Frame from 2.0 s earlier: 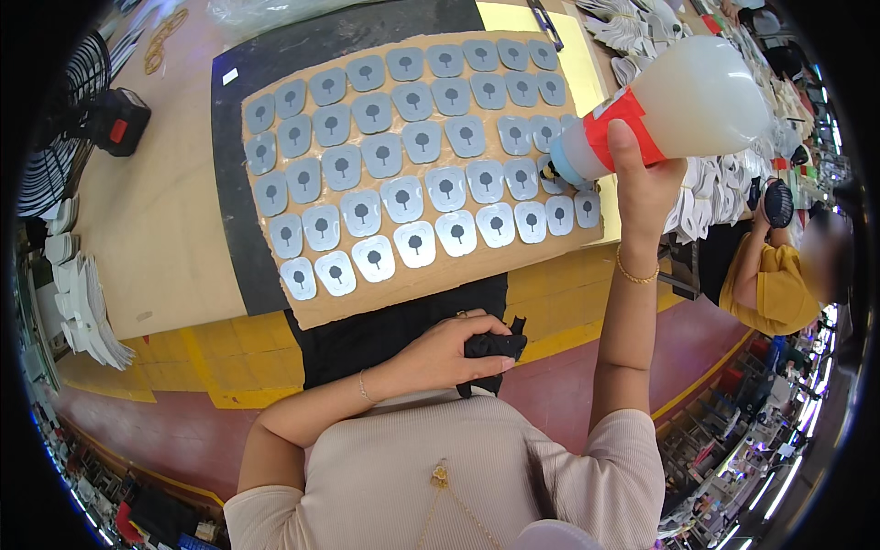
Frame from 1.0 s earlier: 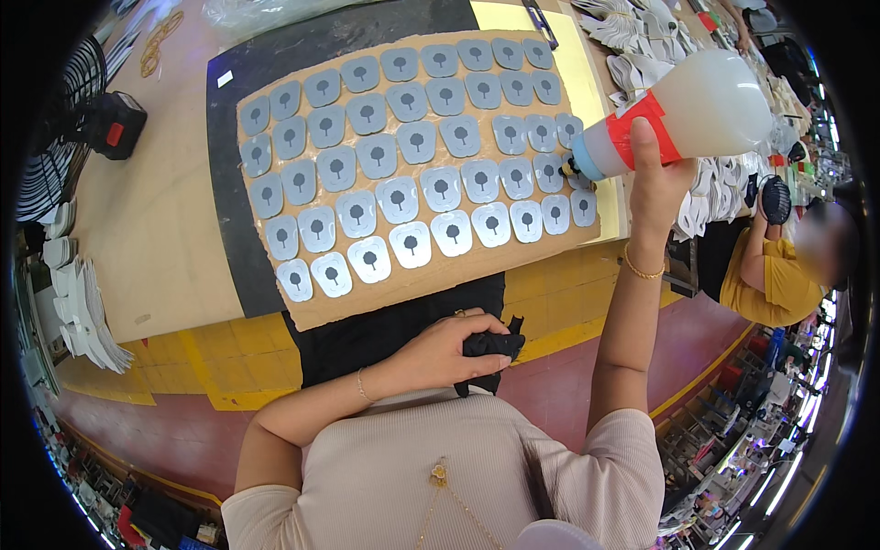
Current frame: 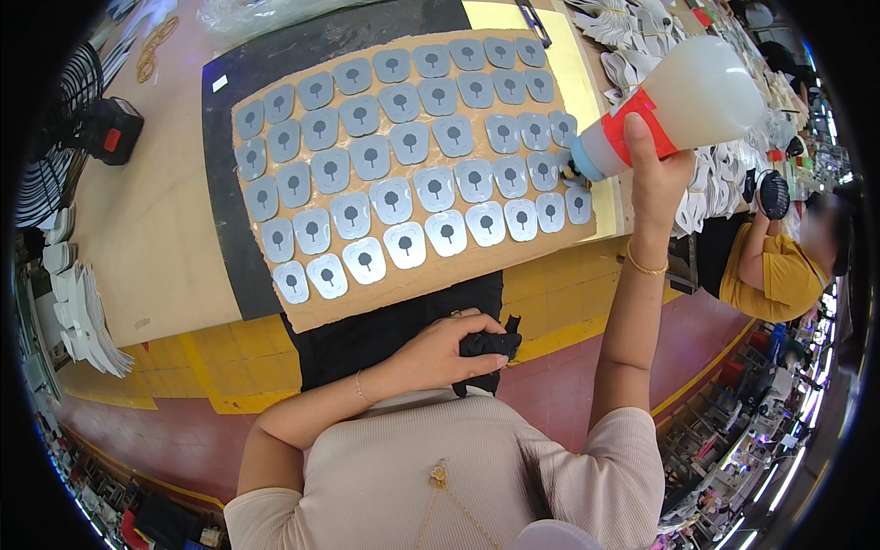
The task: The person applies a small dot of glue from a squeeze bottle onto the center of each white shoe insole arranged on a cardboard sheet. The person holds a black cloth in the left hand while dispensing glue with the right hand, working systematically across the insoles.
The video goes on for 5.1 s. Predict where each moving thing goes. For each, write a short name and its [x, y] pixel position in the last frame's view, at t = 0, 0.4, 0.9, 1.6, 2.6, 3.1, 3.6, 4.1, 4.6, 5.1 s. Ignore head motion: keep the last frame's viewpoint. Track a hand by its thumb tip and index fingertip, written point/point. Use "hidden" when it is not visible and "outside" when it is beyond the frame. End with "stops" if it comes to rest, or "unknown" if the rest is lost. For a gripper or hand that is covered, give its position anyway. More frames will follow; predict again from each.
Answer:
glue squeeze bottle with red tape and blue cap: [667, 109] [711, 140] [681, 118] [701, 248] [744, 184] [587, 43] [594, 49] [620, 93] [613, 81] [567, 54]
crumpled black cloth: [490, 345] [493, 346] [492, 345] [529, 344] [408, 401] [173, 255] [185, 240] [187, 237] stops
left hand: [503, 364]/[499, 338] [506, 367]/[500, 342] [504, 365]/[499, 340] [553, 350]/[558, 325] [399, 420]/[416, 404] [140, 277]/[152, 232] [151, 251]/[170, 220] [157, 247]/[175, 219] stops
right hand: [627, 114]/[633, 102] [732, 143]/[689, 106] [649, 115]/[655, 109] [720, 302]/[657, 217] [763, 206]/[737, 123] [515, 54]/[550, 31] [572, 48]/[568, 31] [566, 97]/[597, 69] [606, 72]/[598, 50] [494, 68]/[539, 38]

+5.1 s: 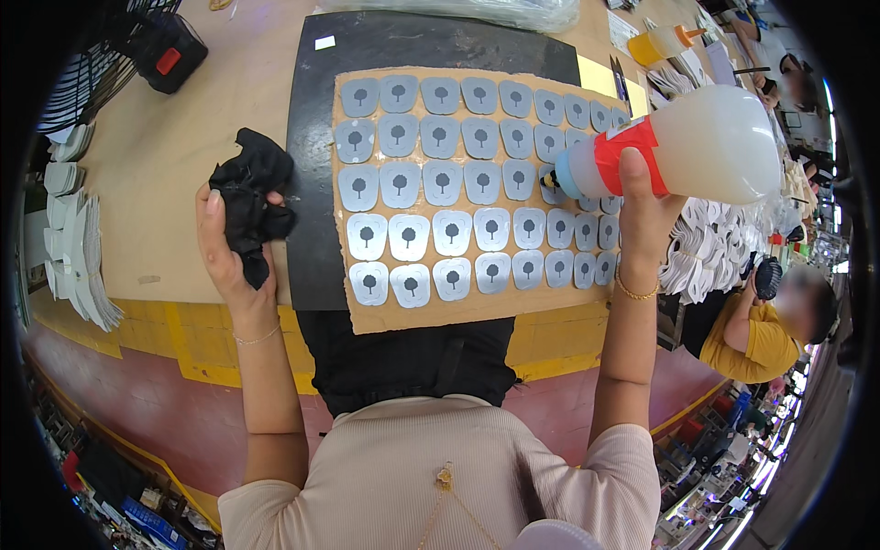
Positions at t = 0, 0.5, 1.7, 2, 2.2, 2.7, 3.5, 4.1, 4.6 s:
glue squeeze bottle with red tape and blue cap: [670, 153] [672, 135] [679, 150] [678, 144] [703, 149] [745, 194] [726, 218] [718, 233] [718, 237]
crumpled black cloth: [252, 198] [253, 198] [254, 197] [254, 197] [254, 197] [242, 206] [221, 160] stops
gray insole patch with tree logo: [549, 142] [549, 142] [549, 142] [544, 163] [530, 247] [473, 252] [473, 252] [487, 262] [483, 285]
right hand: [618, 146]/[646, 125] [620, 127]/[647, 108] [641, 135]/[670, 117] [678, 133]/[672, 113] [733, 149]/[705, 120] [782, 206]/[735, 150] [762, 236]/[731, 178] [752, 249]/[725, 194] [751, 255]/[727, 200]

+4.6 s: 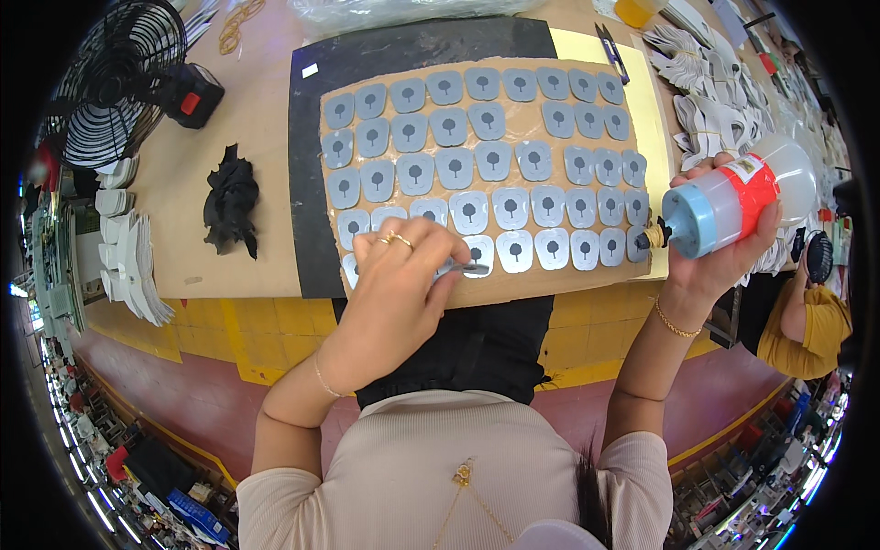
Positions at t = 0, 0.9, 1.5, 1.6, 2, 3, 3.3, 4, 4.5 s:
glue squeeze bottle with red tape and blue cap: [738, 197] [748, 215] [748, 219] [749, 220] [744, 217] [739, 192] [698, 141] [586, 58] [681, 101]
gray insole patch with tree logo: [461, 268] [519, 121] stops
left hand: [448, 279]/[460, 260] [526, 111]/[527, 106] [530, 106]/[534, 99] [524, 105]/[529, 96] [506, 99]/[512, 97] [417, 70]/[461, 38] [238, 167]/[220, 142] [238, 225]/[196, 216] [230, 228]/[193, 219]
right hand: [779, 213]/[742, 151] [779, 229]/[746, 176] [773, 235]/[744, 181] [774, 237]/[745, 181] [773, 233]/[740, 176] [761, 208]/[734, 148] [687, 145]/[683, 100] [502, 99]/[543, 60] [664, 86]/[660, 53]

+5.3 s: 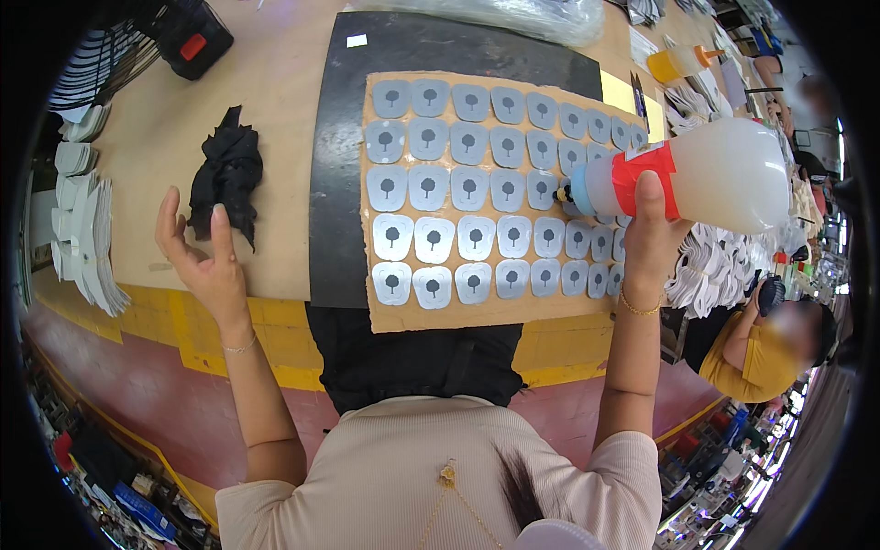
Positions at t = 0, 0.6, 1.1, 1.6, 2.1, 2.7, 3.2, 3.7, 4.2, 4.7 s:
glue squeeze bottle with red tape and blue cap: [679, 177] [680, 216] [670, 220] [662, 161] [662, 160] [661, 185] [643, 196] [635, 163] [643, 138] [686, 162]
right hand: [636, 170]/[660, 150] [657, 217]/[666, 178] [644, 226]/[653, 176] [605, 161]/[639, 132] [620, 160]/[651, 129] [641, 194]/[646, 153] [603, 212]/[623, 152] [574, 181]/[611, 134] [576, 142]/[616, 106] [665, 159]/[681, 123]

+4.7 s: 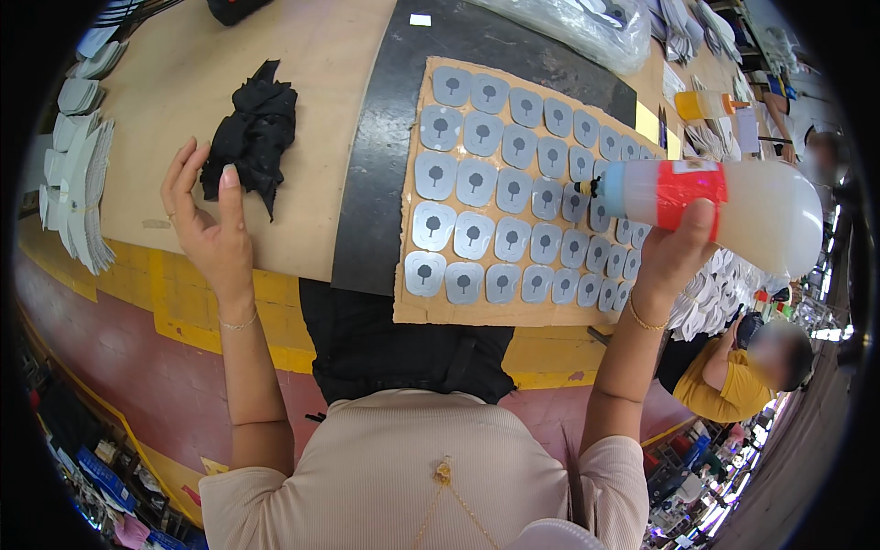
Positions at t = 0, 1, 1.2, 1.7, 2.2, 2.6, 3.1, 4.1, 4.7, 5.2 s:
glue squeeze bottle with red tape and blue cap: [708, 202] [662, 184] [662, 188] [647, 226] [650, 186] [666, 173] [668, 178] [648, 166] [639, 163] [645, 148]
right hand: [695, 197]/[707, 166] [624, 188]/[644, 154] [650, 201]/[649, 156] [586, 245]/[623, 168] [572, 191]/[617, 151] [642, 176]/[655, 139] [622, 173]/[647, 146] [620, 174]/[637, 131] [589, 174]/[615, 130] [597, 146]/[623, 114]

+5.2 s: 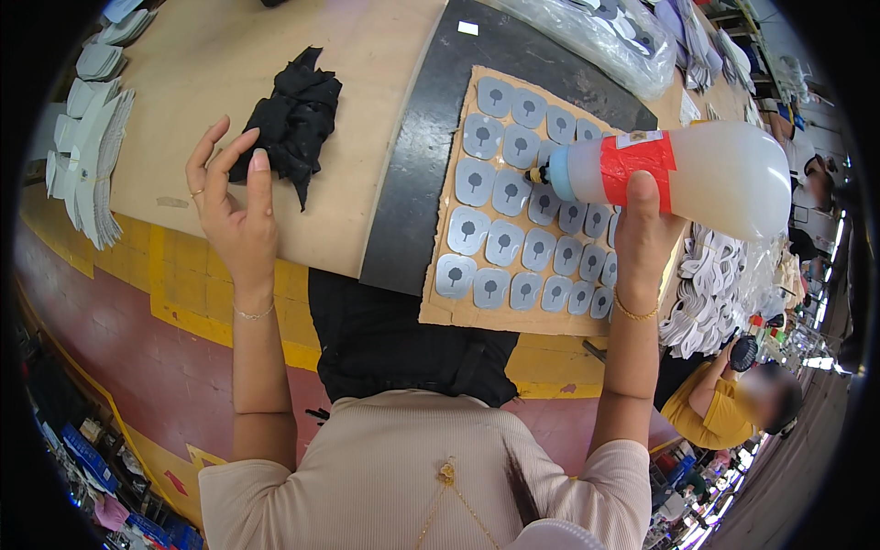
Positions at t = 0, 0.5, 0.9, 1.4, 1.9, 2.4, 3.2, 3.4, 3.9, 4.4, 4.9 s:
glue squeeze bottle with red tape and blue cap: [667, 175] [685, 172] [653, 199] [655, 185] [636, 167] [676, 162] [621, 120] [640, 118] [594, 117] [632, 165] [709, 149]
right hand: [626, 169]/[649, 140] [695, 184]/[668, 126] [617, 211]/[631, 158] [612, 193]/[630, 147] [577, 183]/[608, 135] [708, 165]/[670, 122] [575, 125]/[588, 91] [631, 116]/[627, 80] [553, 140]/[558, 95] [582, 187]/[601, 131] [772, 191]/[704, 99]

